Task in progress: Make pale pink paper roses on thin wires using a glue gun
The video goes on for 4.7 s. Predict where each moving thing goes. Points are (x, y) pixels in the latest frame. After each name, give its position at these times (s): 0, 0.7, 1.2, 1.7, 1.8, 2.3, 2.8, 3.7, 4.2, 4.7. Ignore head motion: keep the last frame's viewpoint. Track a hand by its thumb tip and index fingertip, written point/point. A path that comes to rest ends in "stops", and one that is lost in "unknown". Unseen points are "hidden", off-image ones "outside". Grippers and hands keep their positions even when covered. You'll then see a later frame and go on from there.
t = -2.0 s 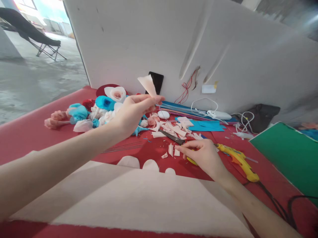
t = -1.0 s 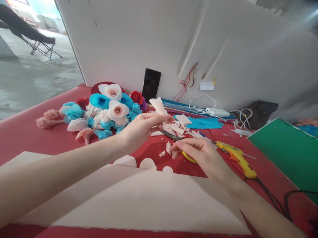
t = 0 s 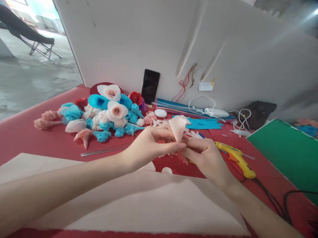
pale pink paper rose on wire: (178, 128) (196, 165) (183, 124) (185, 125) (186, 129) (181, 131) (190, 156) (184, 133) (188, 129) (198, 124)
left hand: (186, 146)/(184, 155) (185, 152)/(197, 155) (185, 135)/(184, 137) (188, 145)/(186, 147) (187, 145)/(186, 148) (183, 146)/(184, 145) (183, 154)/(189, 153) (188, 143)/(188, 152) (191, 142)/(192, 152) (180, 137)/(184, 141)
right hand: (175, 145)/(179, 162) (182, 148)/(173, 148) (179, 138)/(181, 140) (179, 147)/(175, 148) (184, 144)/(178, 149) (178, 147)/(175, 151) (180, 149)/(177, 154) (177, 146)/(177, 160) (185, 146)/(171, 155) (196, 136)/(190, 143)

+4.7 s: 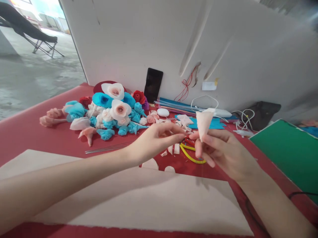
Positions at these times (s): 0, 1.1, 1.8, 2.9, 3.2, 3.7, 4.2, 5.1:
pale pink paper rose on wire: (204, 124) (189, 156) (188, 157) (213, 154) (204, 155) (207, 156) (204, 157) (202, 151)
pale pink paper petal: (150, 165) (150, 165) (152, 166) (192, 148) (196, 144) (204, 146) (209, 149) (202, 142)
left hand: (185, 137)/(188, 141) (154, 163)/(153, 169) (157, 160)/(159, 164) (197, 145)/(201, 159) (200, 150)/(199, 175) (200, 155)/(211, 170) (202, 158)/(219, 167) (201, 161)/(199, 171)
right hand: (201, 136)/(195, 142) (190, 166)/(187, 178) (190, 166)/(190, 181) (197, 165)/(195, 175) (191, 167)/(184, 174) (192, 168)/(185, 167) (192, 166)/(189, 167) (191, 166)/(196, 182)

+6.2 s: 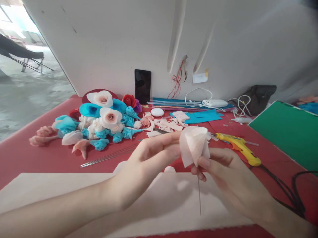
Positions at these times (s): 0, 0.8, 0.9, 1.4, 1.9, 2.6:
pale pink paper rose on wire: (196, 143) (193, 147) (193, 146) (185, 154) (184, 175) (183, 174)
pale pink paper petal: (188, 147) (197, 151) (197, 150) (194, 157) (190, 172) (190, 175)
left hand: (186, 151)/(204, 151) (200, 169)/(204, 162) (200, 168)/(203, 164) (199, 171)/(195, 139) (191, 183)/(202, 178) (187, 183)/(194, 190)
right hand: (191, 159)/(191, 170) (193, 162)/(192, 180) (194, 164)/(193, 180) (192, 171)/(197, 184) (195, 185)/(203, 196) (198, 184)/(202, 193)

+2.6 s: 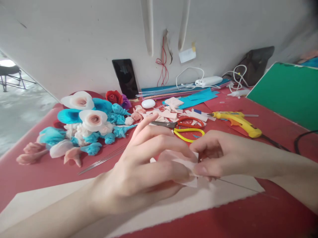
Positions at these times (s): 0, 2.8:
right hand: (191, 172)/(197, 181) (205, 146)/(203, 144)

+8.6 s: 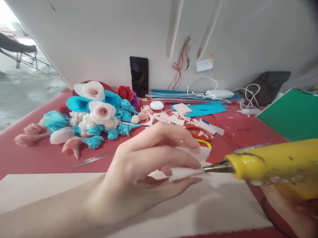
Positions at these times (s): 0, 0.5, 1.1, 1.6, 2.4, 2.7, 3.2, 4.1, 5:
pale pink paper rose on wire: (184, 173) (185, 171) (179, 161) (177, 168) (176, 169) (175, 169) (177, 172) (178, 170) (180, 169)
pale pink paper petal: (198, 157) (197, 155) (186, 156) (182, 163) (184, 162) stops
left hand: (194, 180)/(202, 176) (192, 176)/(197, 170) (190, 166)/(189, 164) (187, 170)/(185, 170) (187, 174)/(185, 171) (187, 174)/(186, 171) (185, 176)/(187, 172) (185, 175)/(186, 171) (183, 170)/(185, 171)

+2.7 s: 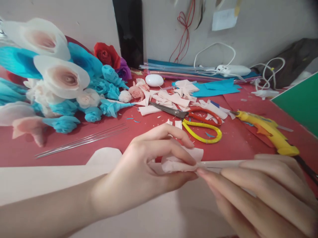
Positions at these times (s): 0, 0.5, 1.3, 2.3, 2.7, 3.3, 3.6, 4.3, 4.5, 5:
pale pink paper rose on wire: (179, 166) (181, 169) (182, 167) (185, 166) (187, 167) (189, 168) (188, 168) (192, 171) (194, 184) (194, 175)
pale pink paper petal: (192, 156) (193, 158) (195, 157) (195, 157) (196, 158) (198, 159) (198, 159) (208, 159) (208, 170) (204, 171)
left hand: (196, 173)/(195, 170) (193, 175)/(198, 172) (192, 174)/(194, 170) (190, 166)/(194, 169) (192, 170)/(199, 173) (194, 173)/(202, 175) (193, 172)/(199, 175) (198, 171)/(212, 178) (206, 187)/(221, 192) (209, 195)/(227, 151)
right hand: (218, 179)/(204, 176) (219, 172)/(208, 175) (225, 158)/(213, 160) unknown

